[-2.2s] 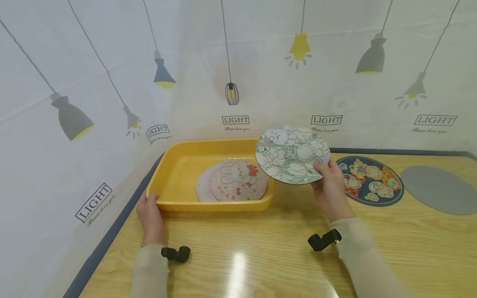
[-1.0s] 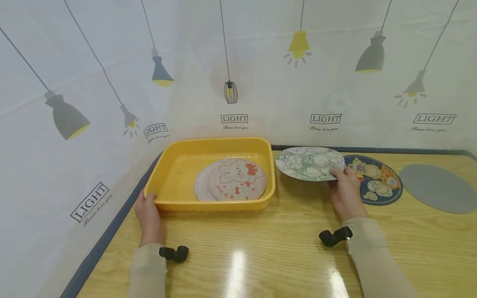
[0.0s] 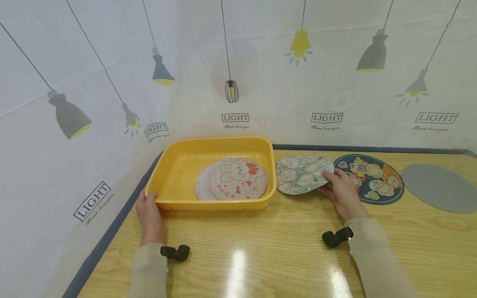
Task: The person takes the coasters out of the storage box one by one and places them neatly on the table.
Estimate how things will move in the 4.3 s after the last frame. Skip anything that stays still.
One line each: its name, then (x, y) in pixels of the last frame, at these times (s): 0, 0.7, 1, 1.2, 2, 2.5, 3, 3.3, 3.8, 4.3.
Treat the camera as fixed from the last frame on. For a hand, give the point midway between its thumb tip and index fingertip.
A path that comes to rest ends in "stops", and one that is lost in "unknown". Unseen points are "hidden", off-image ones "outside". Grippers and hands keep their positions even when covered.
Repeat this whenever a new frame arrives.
right hand: (320, 168) (325, 172) (327, 173) (329, 173) (328, 175) (327, 175) (327, 174) (328, 174) (330, 172) (328, 176)

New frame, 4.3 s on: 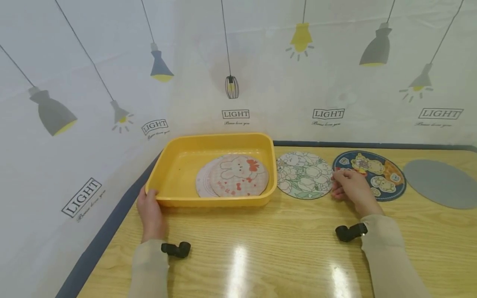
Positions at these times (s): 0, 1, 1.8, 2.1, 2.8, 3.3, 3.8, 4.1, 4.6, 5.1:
right hand: (329, 173) (327, 171) (305, 164) (299, 163) (281, 165) (257, 176) (246, 174) (245, 170) (240, 171) (246, 175)

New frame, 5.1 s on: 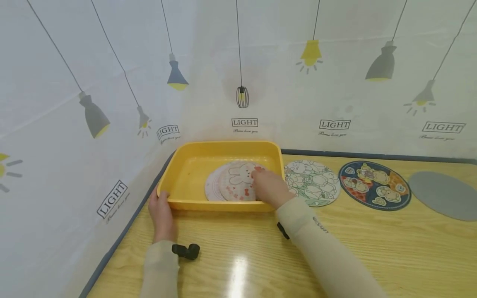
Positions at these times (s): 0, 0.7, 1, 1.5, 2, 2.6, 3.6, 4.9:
right hand: (254, 180) (255, 179) (252, 177) (253, 177) (251, 175) (252, 173) (255, 173) (249, 166)

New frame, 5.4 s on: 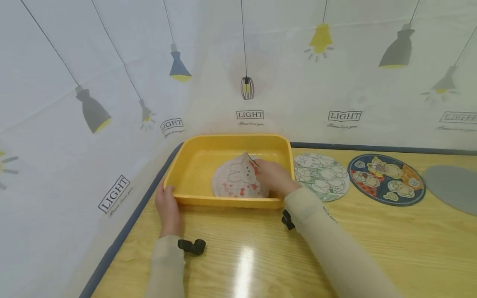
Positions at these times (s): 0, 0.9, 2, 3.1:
pink bunny coaster with red bows: (244, 176) (245, 172) (276, 175) (294, 196)
right hand: (255, 168) (259, 162) (296, 169) (315, 194)

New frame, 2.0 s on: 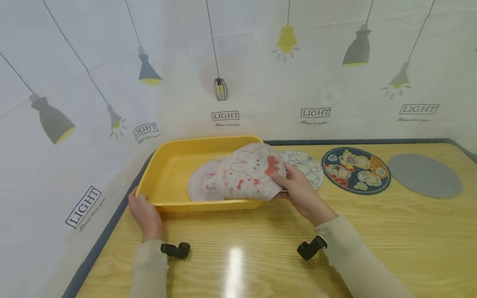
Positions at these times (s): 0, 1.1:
pink bunny coaster with red bows: (252, 173) (271, 193)
right hand: (271, 166) (290, 190)

